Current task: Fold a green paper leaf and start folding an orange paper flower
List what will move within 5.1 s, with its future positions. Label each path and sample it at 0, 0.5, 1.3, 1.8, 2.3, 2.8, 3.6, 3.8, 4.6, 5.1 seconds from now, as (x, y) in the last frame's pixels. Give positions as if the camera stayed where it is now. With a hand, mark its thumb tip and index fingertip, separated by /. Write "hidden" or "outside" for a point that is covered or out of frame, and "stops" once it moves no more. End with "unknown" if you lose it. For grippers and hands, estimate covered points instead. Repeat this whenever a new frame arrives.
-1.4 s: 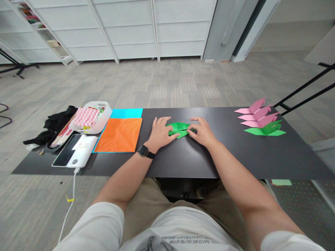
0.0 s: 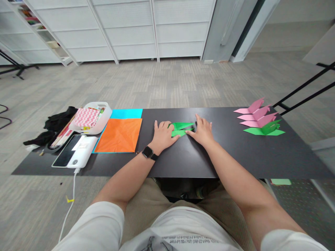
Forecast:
left hand: (179, 136)/(175, 132) (179, 136)/(174, 132) (175, 133)/(175, 132) (176, 134)/(174, 132) (174, 134)/(173, 128) (168, 134)/(168, 127) (166, 127)/(167, 126) (169, 129)/(170, 130) (170, 131)/(172, 131) (171, 132)/(173, 131)
right hand: (186, 131)/(195, 115) (192, 127)/(202, 114) (188, 131)/(184, 133) (182, 138)/(178, 139) (184, 137)/(181, 138) (184, 137)/(181, 138) (185, 137)/(183, 140) (183, 138)/(182, 137) (186, 133)/(181, 137) (187, 131)/(180, 133)

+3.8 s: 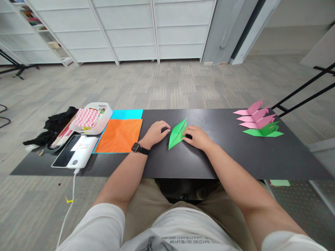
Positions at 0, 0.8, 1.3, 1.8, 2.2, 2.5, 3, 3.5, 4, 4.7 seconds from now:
left hand: (169, 130)/(170, 130) (171, 132)/(172, 132) (171, 133)/(173, 132) (175, 134)/(174, 135) (175, 136)/(176, 135) (176, 136)/(178, 135) (176, 137)/(178, 135) (175, 137)/(177, 130) (175, 137)/(177, 127) (179, 139)/(178, 135)
right hand: (183, 139)/(183, 138) (186, 134)/(181, 137) (187, 132)/(180, 134) (186, 135)/(181, 135) (185, 135)/(182, 136) (185, 136)/(183, 136) (182, 138)/(179, 135) (181, 139)/(179, 136) (181, 139)/(179, 136) (182, 134)/(181, 132)

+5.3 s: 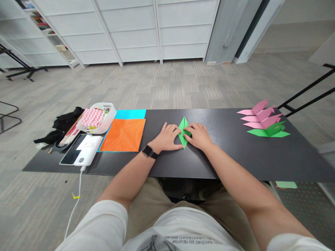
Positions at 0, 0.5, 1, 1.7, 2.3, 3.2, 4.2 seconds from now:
left hand: (184, 146)/(182, 135) (183, 145)/(182, 134) (184, 148)/(182, 134) (185, 147)/(183, 132) (181, 138)/(183, 132) stops
right hand: (185, 135)/(184, 131) (184, 135)/(183, 131) (184, 135)/(183, 131) (191, 132)/(185, 128) (191, 132)/(186, 132) (188, 136)/(187, 137) (186, 137)/(187, 137)

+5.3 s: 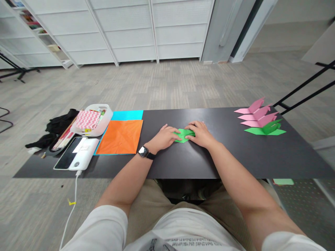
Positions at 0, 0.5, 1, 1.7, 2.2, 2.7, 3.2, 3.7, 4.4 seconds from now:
left hand: (175, 138)/(181, 141) (175, 138)/(182, 141) (174, 142)/(178, 143) (178, 141)/(182, 136) (183, 144)/(183, 137) (179, 141)/(183, 139) (179, 142)/(181, 138) (179, 139)/(179, 138) (178, 139)/(179, 138)
right hand: (187, 137)/(185, 130) (186, 136)/(184, 132) (186, 137)/(183, 133) (187, 136)/(183, 131) (188, 133)/(184, 131) (185, 136)/(183, 134) (186, 134)/(183, 135) (185, 138)/(185, 139) (184, 136)/(185, 137)

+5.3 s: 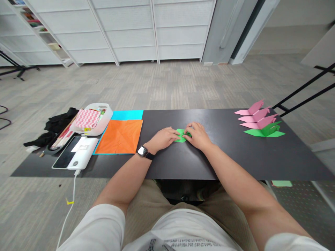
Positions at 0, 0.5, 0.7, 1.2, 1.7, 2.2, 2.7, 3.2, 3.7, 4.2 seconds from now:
left hand: (176, 139)/(181, 141) (175, 138)/(183, 141) (175, 139)/(183, 142) (175, 139)/(181, 141) (175, 139)/(181, 142) (173, 139)/(177, 141) (180, 143)/(181, 138) (178, 136)/(180, 138) (178, 138)/(181, 135) (177, 132)/(178, 133)
right hand: (184, 136)/(184, 135) (184, 135)/(185, 133) (184, 135)/(185, 131) (187, 136)/(188, 127) (187, 133)/(185, 128) (185, 136)/(182, 132) (185, 135)/(182, 132) (186, 139)/(182, 136) (187, 132)/(186, 134) (189, 132)/(187, 133)

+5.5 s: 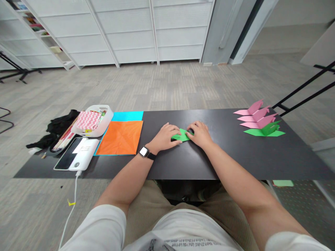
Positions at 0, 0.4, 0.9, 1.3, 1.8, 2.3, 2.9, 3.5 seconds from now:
left hand: (180, 141)/(181, 136) (179, 140)/(180, 138) (178, 141)/(177, 141) (178, 140)/(178, 140) (176, 140)/(180, 140) (177, 140)/(182, 142) (176, 140)/(182, 143) (173, 141)/(181, 143)
right hand: (187, 133)/(187, 131) (183, 140)/(182, 138) (185, 139)/(186, 140) (185, 138)/(186, 139) (185, 137)/(187, 138) (184, 138)/(184, 133) (189, 136)/(188, 130) (185, 138)/(182, 135)

